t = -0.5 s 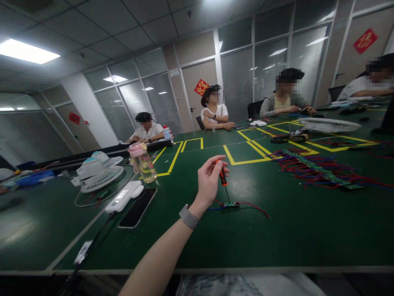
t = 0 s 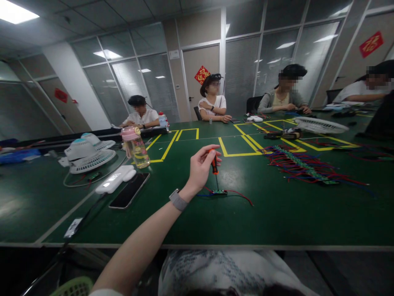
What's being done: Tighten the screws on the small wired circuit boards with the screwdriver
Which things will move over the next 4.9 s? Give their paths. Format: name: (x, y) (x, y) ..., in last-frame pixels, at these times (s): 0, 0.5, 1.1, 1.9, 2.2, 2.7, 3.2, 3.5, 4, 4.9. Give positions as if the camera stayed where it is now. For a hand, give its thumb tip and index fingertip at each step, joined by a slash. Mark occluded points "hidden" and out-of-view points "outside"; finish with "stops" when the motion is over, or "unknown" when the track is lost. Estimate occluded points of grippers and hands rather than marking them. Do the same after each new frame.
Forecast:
orange and black screwdriver: (215, 169) (217, 170) (216, 171) (217, 168) (216, 170) (217, 170) (216, 171) (216, 170) (214, 167) (191, 155)
left hand: (216, 151)/(220, 148) (217, 154)/(226, 151) (220, 155)/(223, 152) (218, 153)/(225, 144) (220, 154)/(225, 149) (219, 152)/(226, 146) (223, 156)/(224, 151) (220, 154)/(223, 145) (219, 155)/(221, 145) (200, 146)/(198, 145)

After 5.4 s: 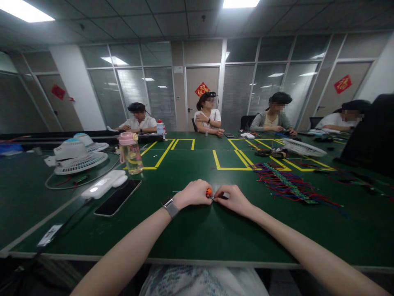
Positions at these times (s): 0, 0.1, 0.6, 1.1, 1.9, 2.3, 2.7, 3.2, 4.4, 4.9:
orange and black screwdriver: (207, 192) (208, 192) (208, 193) (199, 172) (200, 177) (134, 206) (104, 225) (104, 218) (123, 217) (108, 227)
small wired circuit board: (212, 198) (212, 198) (213, 198) (215, 196) (240, 211) (309, 213) (317, 209) (316, 211) (312, 206) (311, 203)
left hand: (210, 202)/(212, 198) (211, 201)/(212, 198) (211, 202)/(209, 198) (213, 178)/(210, 172) (206, 175)/(206, 174) (160, 182)/(160, 175) (132, 197)/(129, 203) (133, 190)/(130, 183) (148, 197)/(151, 185) (134, 200)/(138, 190)
right hand: (216, 199)/(214, 200) (216, 199)/(213, 199) (216, 199)/(214, 202) (216, 194)/(217, 196) (247, 212)/(247, 215) (316, 219)/(315, 215) (323, 214)/(323, 213) (325, 216)/(323, 215) (318, 219)/(312, 211) (321, 224)/(312, 214)

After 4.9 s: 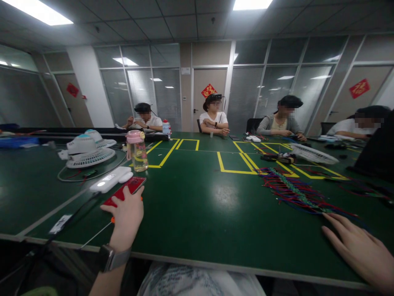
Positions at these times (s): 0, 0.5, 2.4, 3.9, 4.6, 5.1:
orange and black screwdriver: (113, 220) (115, 221) (122, 220) (115, 222) (157, 195) (170, 207)
left hand: (138, 197)/(143, 187) (140, 198)/(144, 189) (146, 198)/(152, 190) (141, 197)/(146, 191) (164, 188)/(164, 183) (180, 195)/(173, 208)

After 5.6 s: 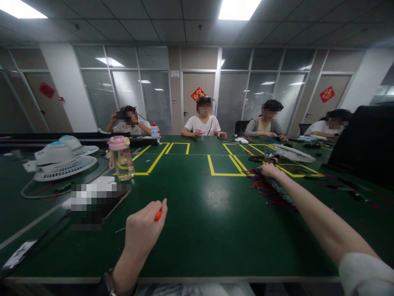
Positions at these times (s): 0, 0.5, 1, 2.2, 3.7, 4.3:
orange and black screwdriver: (157, 216) (157, 216) (157, 217) (92, 240) (119, 237) (201, 176)
small wired circuit board: hidden (257, 169) (242, 167) (212, 205) (211, 205) (207, 207)
left hand: (165, 203)/(159, 217) (166, 204)/(159, 217) (165, 204)/(160, 217) (126, 213)/(130, 205) (153, 211)/(156, 203) (200, 157)/(200, 161)
right hand: (264, 172)/(257, 169) (255, 170)/(256, 166) (241, 170)/(242, 165) (219, 207)/(214, 207) (217, 206)/(214, 208) (211, 209)/(209, 207)

